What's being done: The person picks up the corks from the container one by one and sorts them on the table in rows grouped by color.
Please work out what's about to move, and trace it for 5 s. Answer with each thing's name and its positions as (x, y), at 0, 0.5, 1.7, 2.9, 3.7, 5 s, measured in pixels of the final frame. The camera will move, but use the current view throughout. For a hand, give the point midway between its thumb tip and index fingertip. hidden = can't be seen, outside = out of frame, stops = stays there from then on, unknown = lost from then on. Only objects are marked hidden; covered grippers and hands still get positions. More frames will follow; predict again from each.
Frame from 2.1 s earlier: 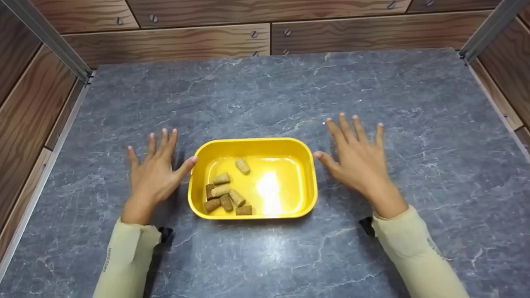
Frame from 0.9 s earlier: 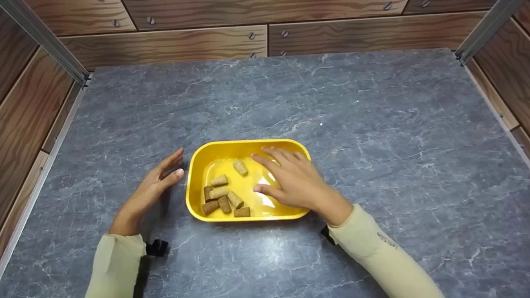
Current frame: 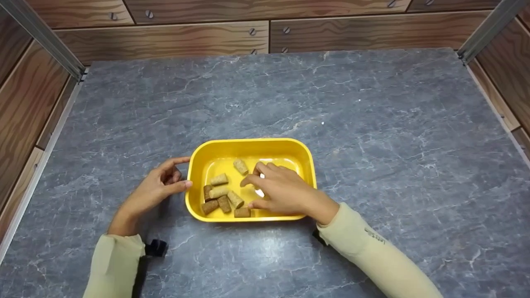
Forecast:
brown cork: (242, 213) (241, 213) (255, 189) (334, 154) (337, 170) (328, 176)
right hand: (253, 198) (255, 211) (272, 191) (345, 162) (348, 177) (340, 177)

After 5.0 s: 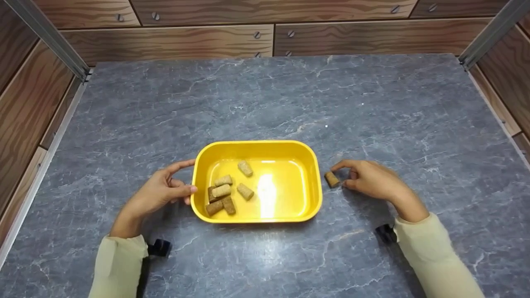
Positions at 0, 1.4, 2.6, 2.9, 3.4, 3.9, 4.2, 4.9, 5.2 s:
brown cork: (332, 179) (335, 168) (340, 166) stops
right hand: (344, 180) (338, 172) (335, 163) (323, 163) (292, 174) (263, 185) (257, 188) (255, 191) (254, 193)

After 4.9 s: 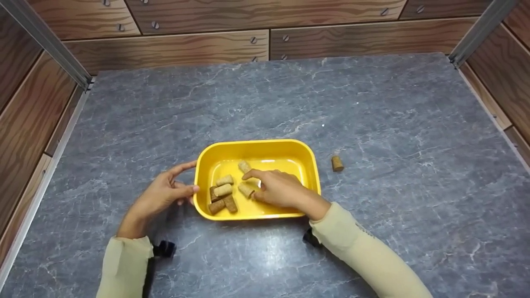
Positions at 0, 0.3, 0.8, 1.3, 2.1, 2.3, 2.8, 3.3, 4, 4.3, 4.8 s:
light beige cork: (246, 190) (247, 190) (249, 190) (250, 183) (294, 169) (307, 171) (331, 176) (345, 183) (347, 190) (345, 194) (345, 194)
right hand: (256, 190) (255, 191) (256, 193) (259, 186) (300, 175) (313, 177) (335, 180) (348, 187) (350, 193) (348, 196) (349, 197)

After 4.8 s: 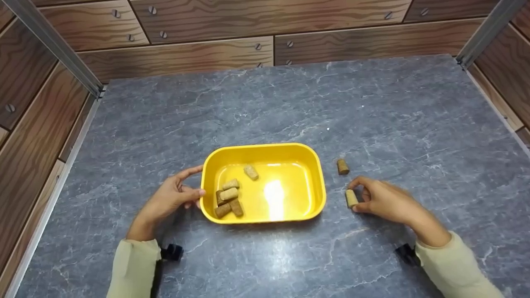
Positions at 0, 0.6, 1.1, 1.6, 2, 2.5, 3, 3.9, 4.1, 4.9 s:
right hand: (355, 200) (349, 192) (315, 188) (265, 193) (249, 199) (241, 205) (241, 207) (245, 212) stops

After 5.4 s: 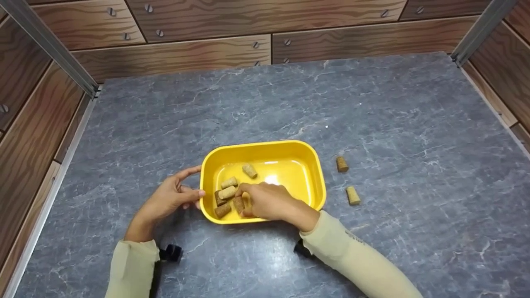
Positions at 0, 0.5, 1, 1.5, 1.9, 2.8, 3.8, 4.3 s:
brown cork: (239, 204) (251, 194) (280, 172) (326, 156) (346, 156) (358, 160) stops
right hand: (249, 210) (258, 199) (287, 178) (330, 163) (348, 162) (363, 165) stops

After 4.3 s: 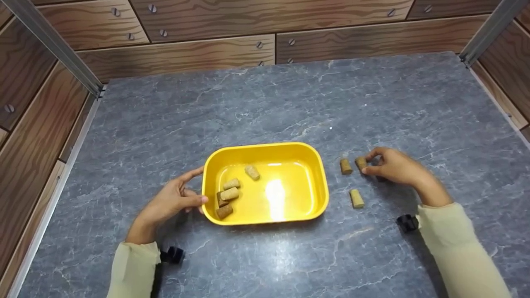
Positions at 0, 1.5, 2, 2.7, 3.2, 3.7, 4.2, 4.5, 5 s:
right hand: (368, 170) (368, 171) (364, 174) (377, 168) (377, 168) (375, 167) (365, 158) (351, 149) (313, 135)

